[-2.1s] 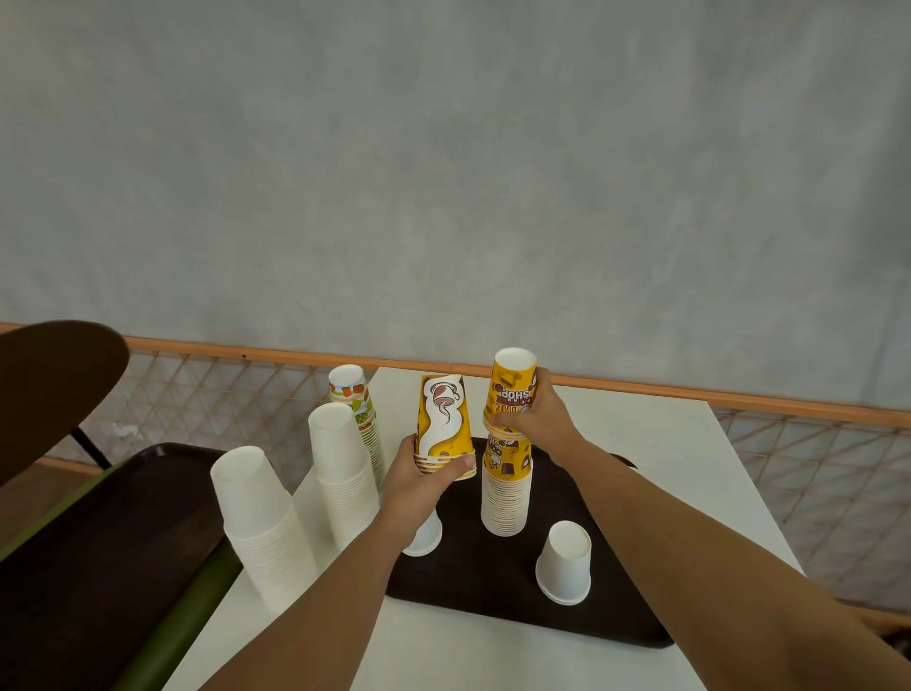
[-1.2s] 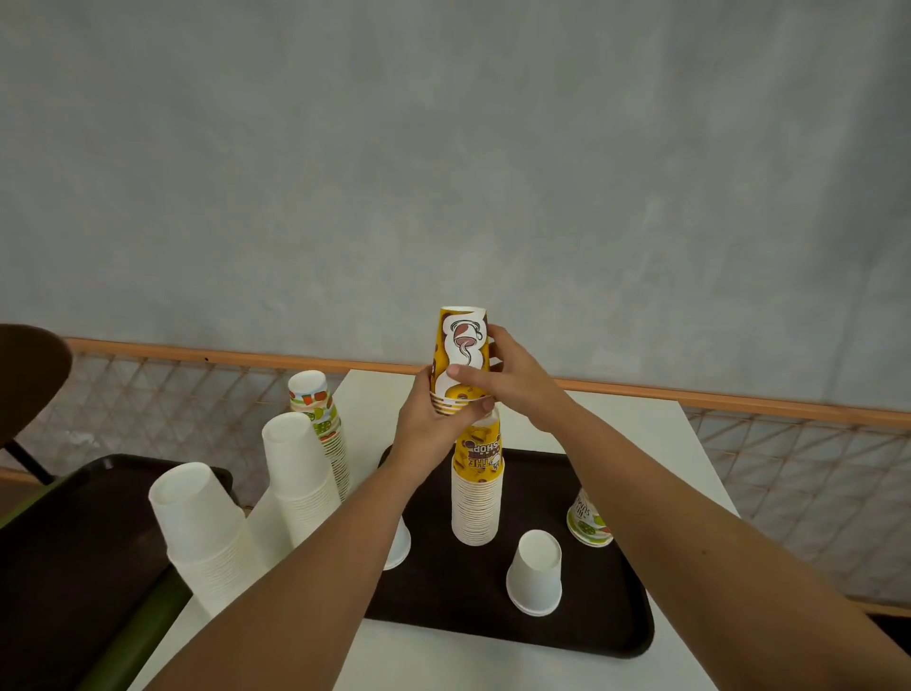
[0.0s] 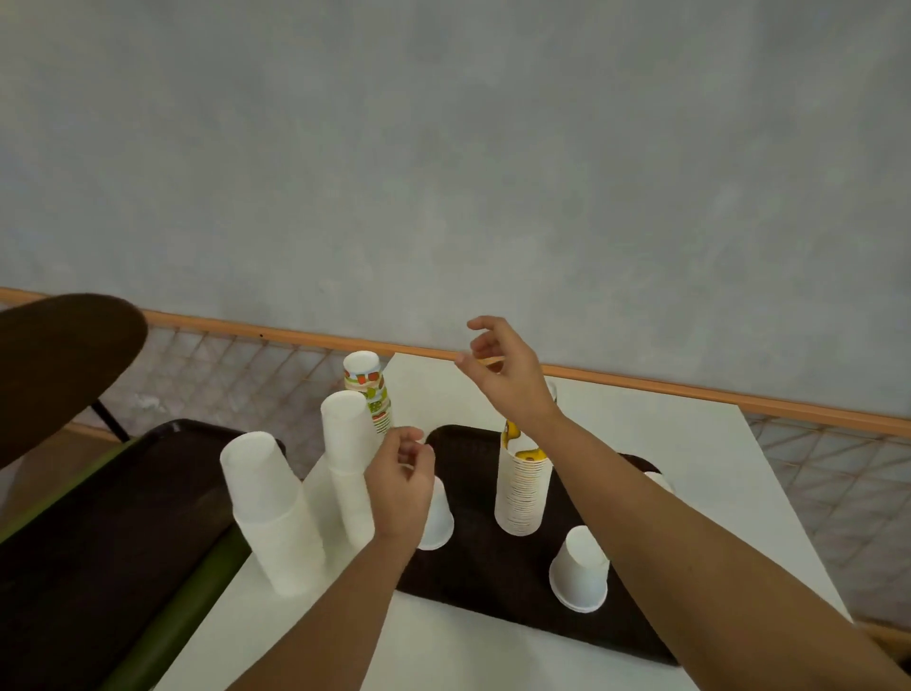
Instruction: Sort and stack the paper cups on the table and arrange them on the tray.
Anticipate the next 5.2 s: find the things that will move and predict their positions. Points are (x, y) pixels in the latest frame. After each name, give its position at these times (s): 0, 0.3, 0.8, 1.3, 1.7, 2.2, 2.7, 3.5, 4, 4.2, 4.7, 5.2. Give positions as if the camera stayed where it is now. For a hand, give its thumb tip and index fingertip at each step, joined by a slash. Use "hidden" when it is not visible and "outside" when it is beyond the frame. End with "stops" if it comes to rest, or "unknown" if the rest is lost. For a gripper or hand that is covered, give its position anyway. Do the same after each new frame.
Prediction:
stack of large white paper cups: (273, 516) (273, 516) (273, 516) (268, 508) (269, 507) (260, 529) (314, 533) (463, 524) (507, 547) (503, 553) (497, 536) (495, 526)
few large white paper cups: hidden hidden hidden hidden hidden hidden hidden hidden (590, 403) (636, 420) (605, 520) (602, 579)
left hand: (427, 445)/(425, 435) (358, 551)/(358, 552) (310, 580)/(245, 565) (316, 576)/(273, 538) (314, 569)/(275, 533) (307, 599)/(266, 551) (356, 610)/(321, 548) (498, 617)/(449, 541) (559, 641)/(486, 560) (560, 642)/(481, 567) (554, 624)/(480, 553) (548, 609)/(475, 543)
right hand: (455, 353)/(465, 325) (374, 400)/(387, 366) (229, 473)/(251, 396) (223, 499)/(246, 443) (229, 493)/(258, 451) (212, 500)/(246, 447) (257, 501)/(306, 441) (432, 487)/(463, 419) (543, 416)/(578, 355) (586, 430)/(622, 372) (577, 541)/(608, 478) (567, 549)/(594, 487)

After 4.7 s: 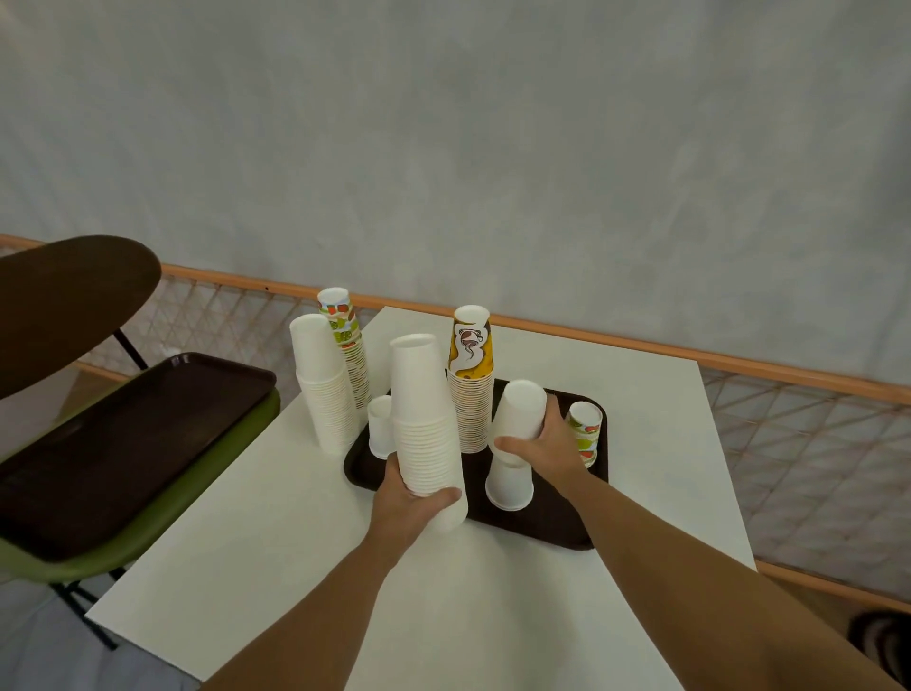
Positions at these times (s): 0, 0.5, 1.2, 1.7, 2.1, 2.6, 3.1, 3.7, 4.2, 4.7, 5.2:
stack of large white paper cups: (427, 430) (429, 425) (462, 428) (461, 457) (448, 452) (440, 439) (439, 435) (460, 432) (452, 457) (443, 449) (440, 441)
few large white paper cups: (517, 420) (509, 466) (509, 466) (509, 466) (509, 466) (509, 466) hidden hidden hidden hidden hidden
few large white paper cups: hidden hidden hidden (469, 358) (499, 301) (524, 395) (509, 463) (509, 463) (509, 463) (509, 463) hidden
few large white paper cups: hidden hidden hidden hidden hidden hidden hidden hidden (477, 345) (521, 369) (511, 441)
left hand: (463, 495)/(414, 445) (462, 486)/(413, 439) (486, 490)/(443, 441) (484, 501)/(441, 444) (472, 511)/(430, 458) (469, 499)/(422, 450) (467, 491)/(420, 443) (483, 491)/(439, 441) (474, 504)/(431, 451) (471, 500)/(424, 450) (467, 489)/(420, 441)
right hand: (494, 439)/(532, 394) (491, 449)/(524, 405) (444, 401)/(464, 352) (447, 376)/(470, 329) (479, 321)/(507, 279) (504, 411)/(540, 375) (495, 421)/(524, 383) (444, 408)/(457, 360) (460, 360)/(478, 322) (498, 381)/(532, 349) (502, 451)/(526, 408)

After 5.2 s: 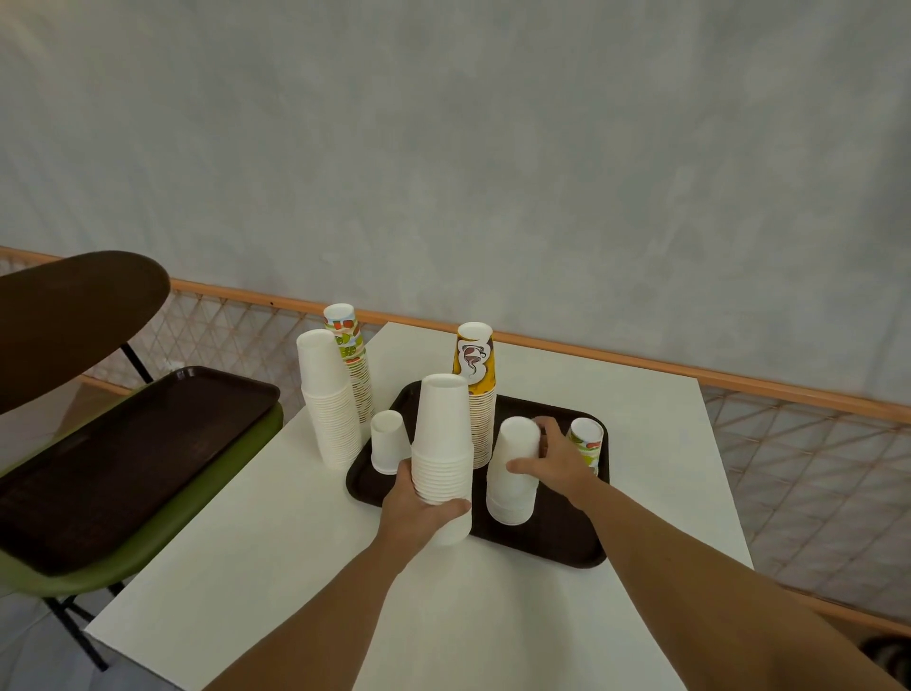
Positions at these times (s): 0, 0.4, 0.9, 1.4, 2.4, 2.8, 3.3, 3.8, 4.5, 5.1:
stack of large white paper cups: (443, 456) (454, 450) (477, 437) (473, 471) (448, 450) (451, 442) (463, 429) (464, 462) (449, 448) (450, 444)
few large white paper cups: hidden hidden hidden (487, 391) (514, 428) (514, 459) (514, 459) (514, 459) (514, 459) hidden
few large white paper cups: hidden hidden hidden hidden hidden hidden hidden (471, 381) (520, 367) (515, 440)
left hand: (470, 504)/(423, 455) (482, 497)/(436, 450) (503, 485)/(457, 433) (502, 495)/(457, 441) (475, 490)/(428, 447) (480, 483)/(434, 437) (491, 464)/(447, 419) (490, 468)/(450, 425) (475, 477)/(432, 441) (474, 471)/(433, 434)
right hand: (505, 466)/(528, 424) (528, 437)/(522, 395) (465, 421)/(472, 385) (474, 407)/(480, 373) (500, 442)/(524, 407) (516, 414)/(516, 381) (446, 424)/(451, 384) (454, 398)/(461, 371) (494, 387)/(521, 354) (499, 434)/(525, 397)

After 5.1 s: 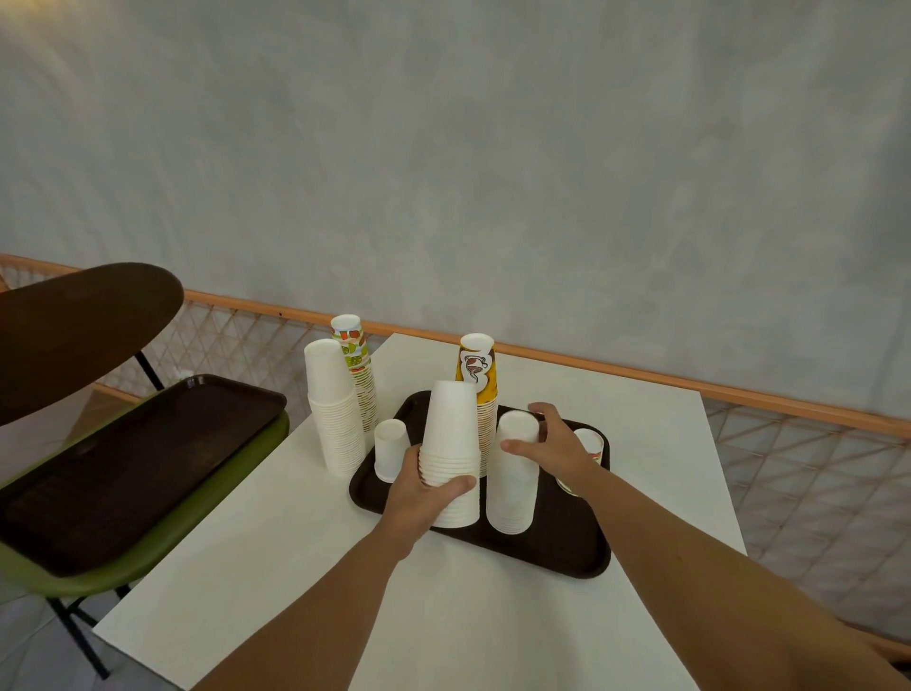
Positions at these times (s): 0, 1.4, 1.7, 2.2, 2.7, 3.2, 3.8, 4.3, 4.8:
stack of large white paper cups: (451, 452) (475, 460) (470, 453) (452, 442) (452, 433) (469, 419) (471, 451) (454, 443) (459, 433)
few large white paper cups: hidden (483, 387) (502, 346) (520, 406) (515, 450) (515, 450) (515, 450) (515, 450) hidden
few large white paper cups: hidden hidden hidden hidden hidden hidden (482, 370) (520, 367) (514, 417)
left hand: (475, 479)/(435, 442) (500, 464)/(462, 426) (493, 471)/(456, 432) (476, 467)/(439, 434) (475, 455)/(437, 427) (490, 438)/(459, 414) (493, 458)/(460, 421) (477, 465)/(445, 437) (480, 454)/(447, 427)
right hand: (499, 442)/(526, 407) (468, 398)/(482, 365) (486, 357)/(506, 333) (502, 421)/(530, 391) (496, 403)/(519, 369) (448, 413)/(460, 378) (467, 390)/(481, 353) (499, 387)/(526, 352) (492, 395)/(519, 357)

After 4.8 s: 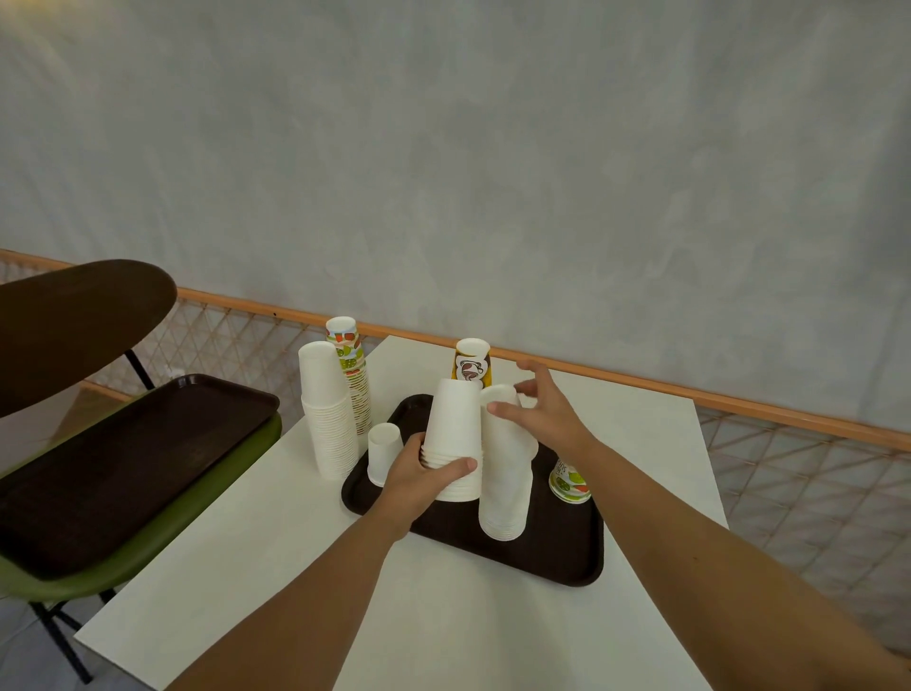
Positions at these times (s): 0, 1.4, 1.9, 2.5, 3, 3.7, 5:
stack of large white paper cups: (453, 439) (455, 444) (446, 429) (456, 408) (478, 402) (444, 418) (513, 372)
few large white paper cups: (508, 423) (508, 445) hidden hidden hidden hidden hidden
few large white paper cups: hidden (481, 361) (515, 396) (511, 440) (511, 440) (511, 440) hidden
few large white paper cups: hidden hidden hidden hidden hidden (529, 352) (512, 436)
left hand: (474, 460)/(441, 432) (473, 470)/(442, 425) (463, 462)/(430, 428) (473, 441)/(439, 408) (493, 435)/(461, 398) (458, 438)/(434, 423) (531, 392)/(500, 354)
right hand: (487, 401)/(515, 363) (462, 377)/(486, 341) (494, 416)/(524, 369) (487, 378)/(509, 349) (466, 395)/(476, 371) (509, 357)/(541, 332) (505, 373)/(519, 337)

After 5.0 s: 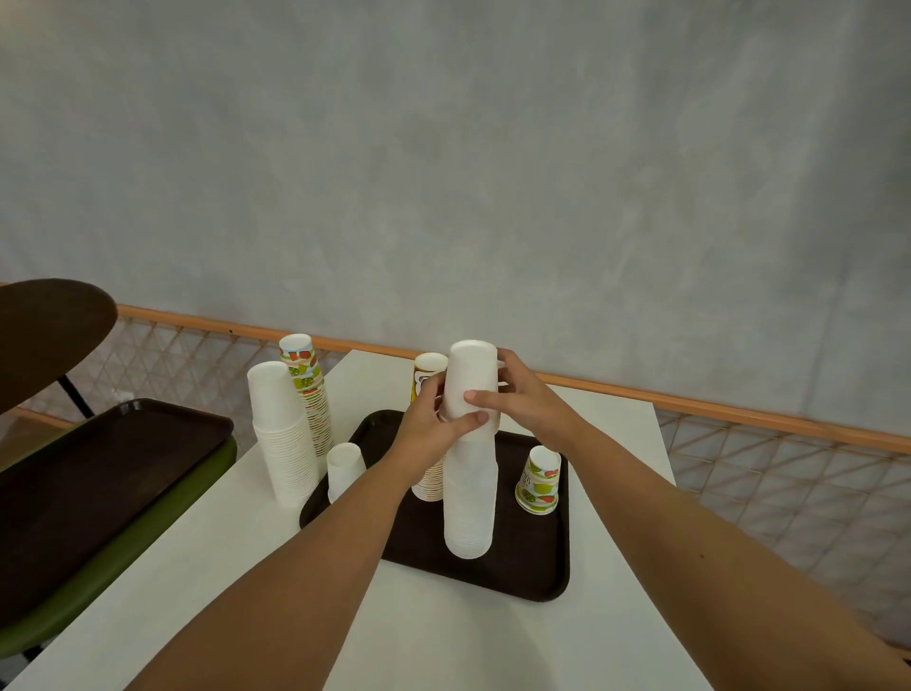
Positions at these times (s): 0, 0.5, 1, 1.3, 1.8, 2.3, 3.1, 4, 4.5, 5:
stack of large white paper cups: (471, 388) (471, 435) stops
stack of small white paper cups: (282, 435) (282, 435) (282, 435) (282, 435) (282, 435) (281, 427) (312, 435) (290, 426) (290, 406) (298, 423)
left hand: (488, 407)/(457, 370) (448, 394)/(436, 383) (340, 398)/(332, 394) (253, 418)/(245, 413) (242, 462)/(228, 444) (264, 484)/(258, 456) (286, 481)/(293, 459) (264, 481)/(275, 453) (270, 467)/(278, 431) (275, 467)/(274, 432)
right hand: (461, 390)/(476, 351) (469, 366)/(475, 348) (371, 357)/(375, 336) (286, 378)/(309, 349) (249, 399)/(298, 362) (245, 399)/(287, 374) (276, 387)/(316, 375) (240, 366)/(294, 350) (245, 333)/(294, 317) (298, 291)/(344, 285)

